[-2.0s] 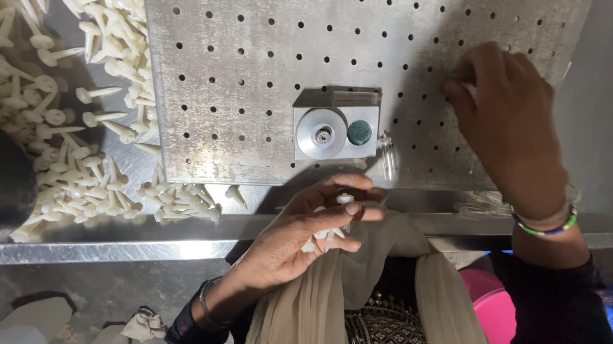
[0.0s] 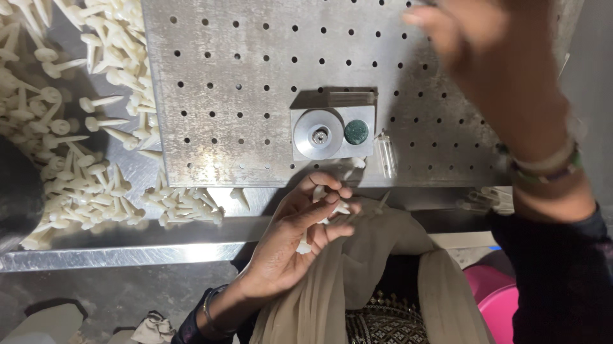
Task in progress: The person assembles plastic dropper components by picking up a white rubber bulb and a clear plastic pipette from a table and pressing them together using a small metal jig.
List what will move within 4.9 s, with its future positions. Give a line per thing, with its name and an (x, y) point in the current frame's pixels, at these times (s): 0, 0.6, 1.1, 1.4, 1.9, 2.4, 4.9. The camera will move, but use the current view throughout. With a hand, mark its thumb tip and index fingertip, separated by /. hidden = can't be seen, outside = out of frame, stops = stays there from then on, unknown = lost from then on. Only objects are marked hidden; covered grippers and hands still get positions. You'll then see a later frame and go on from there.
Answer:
handful of white plastic spikes: (318, 218) (321, 218) (326, 215) (326, 215) (212, 175) hidden hidden
clear plastic tube: hidden (430, 128) (361, 150) (348, 178) (367, 8) hidden hidden
left hand: (331, 201)/(338, 189) (327, 186)/(350, 176) (316, 212)/(340, 176) (319, 210)/(342, 173) (213, 164)/(223, 154) (193, 211)/(186, 166) (158, 205)/(119, 164)
right hand: (440, 36)/(462, 18) (410, 120)/(416, 108) (370, 156)/(367, 136) (371, 182)/(361, 182) (397, 27)/(384, 36) outside (558, 118)/(578, 97)

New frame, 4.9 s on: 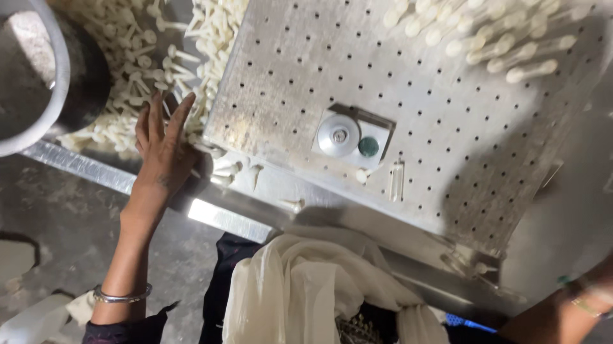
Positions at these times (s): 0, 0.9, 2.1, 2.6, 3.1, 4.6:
handful of white plastic spikes: hidden (218, 65) (359, 174) (359, 164) (311, 148) (334, 179)
clear plastic tube: hidden (474, 74) (383, 158) (370, 155) hidden hidden
left hand: (197, 151)/(190, 98) (206, 39)/(216, 39) (349, 188)/(363, 182) (354, 175)/(367, 147) (322, 137)/(328, 133) (346, 184)/(366, 170)
right hand: (572, 183)/(593, 170) (481, 88)/(474, 64) (390, 163)/(399, 140) (392, 145)/(385, 135) unknown

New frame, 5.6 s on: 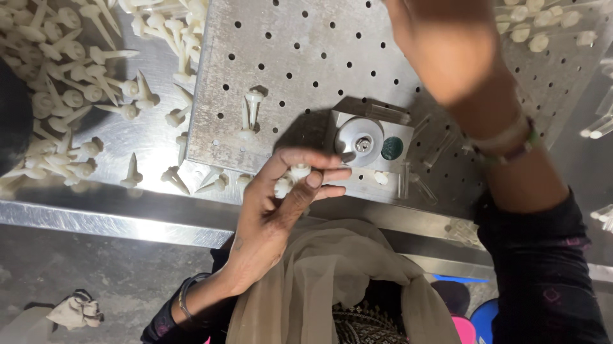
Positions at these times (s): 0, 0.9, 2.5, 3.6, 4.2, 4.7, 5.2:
handful of white plastic spikes: (291, 181) (311, 194) (198, 153) hidden hidden hidden hidden
handful of white plastic spikes: hidden hidden hidden (140, 98) (318, 195) (326, 208) (263, 168)
clear plastic tube: hidden hidden hidden (417, 132) (402, 163) (373, 176) hidden
left hand: (315, 177)/(324, 160) (345, 185)/(357, 159) (218, 132)/(216, 113) (116, 68)/(126, 57) (337, 193)/(345, 177) (322, 204)/(343, 166) (269, 133)/(291, 127)

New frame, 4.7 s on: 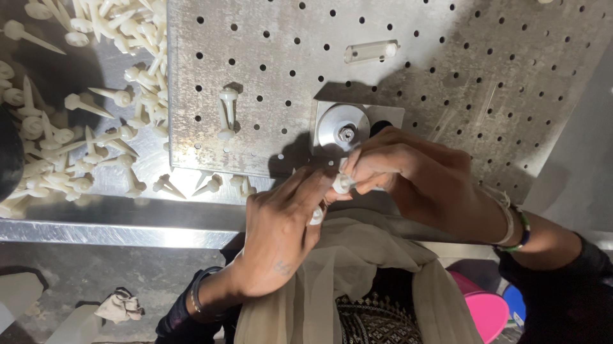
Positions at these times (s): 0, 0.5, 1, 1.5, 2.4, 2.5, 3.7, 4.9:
handful of white plastic spikes: (316, 212) (240, 181) (255, 171) (290, 194) (311, 180) (309, 180) hidden hidden
clear plastic tube: hidden hidden hidden (393, 120) (348, 185) (346, 185) hidden hidden
left hand: (313, 208)/(328, 169) (242, 146)/(264, 137) (256, 148)/(274, 126) (300, 171)/(328, 176) (321, 205)/(324, 176) (320, 206)/(323, 175) outside outside
right hand: (374, 176)/(357, 176) (353, 17)/(333, 22) unknown

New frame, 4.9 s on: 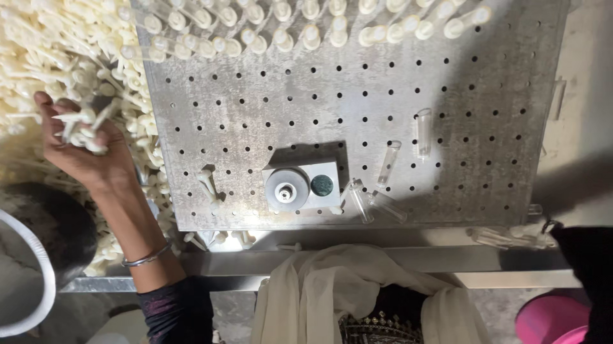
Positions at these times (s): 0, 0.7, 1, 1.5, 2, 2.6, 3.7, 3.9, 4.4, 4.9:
handful of white plastic spikes: (84, 129) (76, 146) (65, 140) (82, 163) (149, 229) (286, 244) (143, 225) (160, 234) (210, 234) (283, 241)
handful of clear plastic tubes: hidden hidden outside (418, 142) hidden hidden hidden hidden hidden hidden
clear plastic tube: hidden hidden hidden hidden (353, 134) (282, 203) (413, 76) (382, 83) stops
clear plastic tube: hidden hidden hidden hidden hidden hidden hidden hidden (328, 184) (308, 213)
left hand: (48, 112)/(53, 98) (44, 132)/(40, 132) (26, 127)/(29, 123) (48, 140)/(50, 129) (121, 212)/(127, 192) (292, 248)/(304, 228) (110, 208)/(119, 192) (126, 209)/(135, 192) (213, 216)/(222, 205) (296, 248)/(298, 227)
right hand: (569, 90)/(580, 86) (581, 84)/(593, 79) (593, 87)/(604, 78) (415, 141)/(406, 103) (392, 125)/(392, 120) (322, 206)/(314, 190) (454, 70)/(440, 71) (432, 106)/(423, 95) (342, 194)/(331, 187) (312, 215)/(305, 202)

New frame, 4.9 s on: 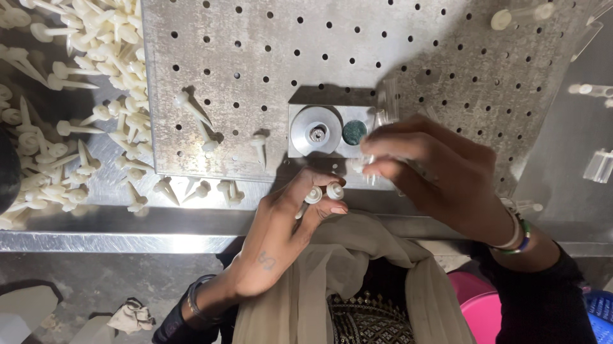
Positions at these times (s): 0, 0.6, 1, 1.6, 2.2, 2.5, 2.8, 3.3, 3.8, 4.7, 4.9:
handful of white plastic spikes: (315, 196) (328, 198) (323, 196) (326, 194) (333, 189) (331, 187) (336, 192) (312, 208) (292, 206) (310, 201) (312, 207)
clear plastic tube: (368, 162) (367, 175) (502, 27) hidden hidden hidden hidden hidden hidden hidden hidden
clear plastic tube: hidden (435, 125) (435, 125) (434, 94) (369, 138) (357, 175) (362, 180) (430, 111) hidden hidden hidden
clear plastic tube: hidden hidden hidden hidden hidden hidden (423, 144) (423, 144) (423, 144) (360, 126) (363, 131)
left hand: (329, 204)/(334, 182) (348, 205)/(355, 173) (343, 196)/(362, 180) (338, 194)/(361, 166) (317, 207)/(344, 180) (319, 212)/(348, 183) (321, 209)/(343, 174) (341, 210)/(355, 182) (319, 205)/(323, 193) (332, 190)/(331, 164) (336, 192)/(332, 173)
right hand: (367, 166)/(372, 148) (388, 172)/(390, 171) (512, 42)/(504, 46) (428, 115)/(442, 100) (376, 158)/(377, 133) (388, 174)/(375, 173) (383, 184)/(377, 179) (451, 116)/(448, 116) (477, 16)/(484, 19) (379, 151)/(363, 133) (372, 156)/(373, 137)

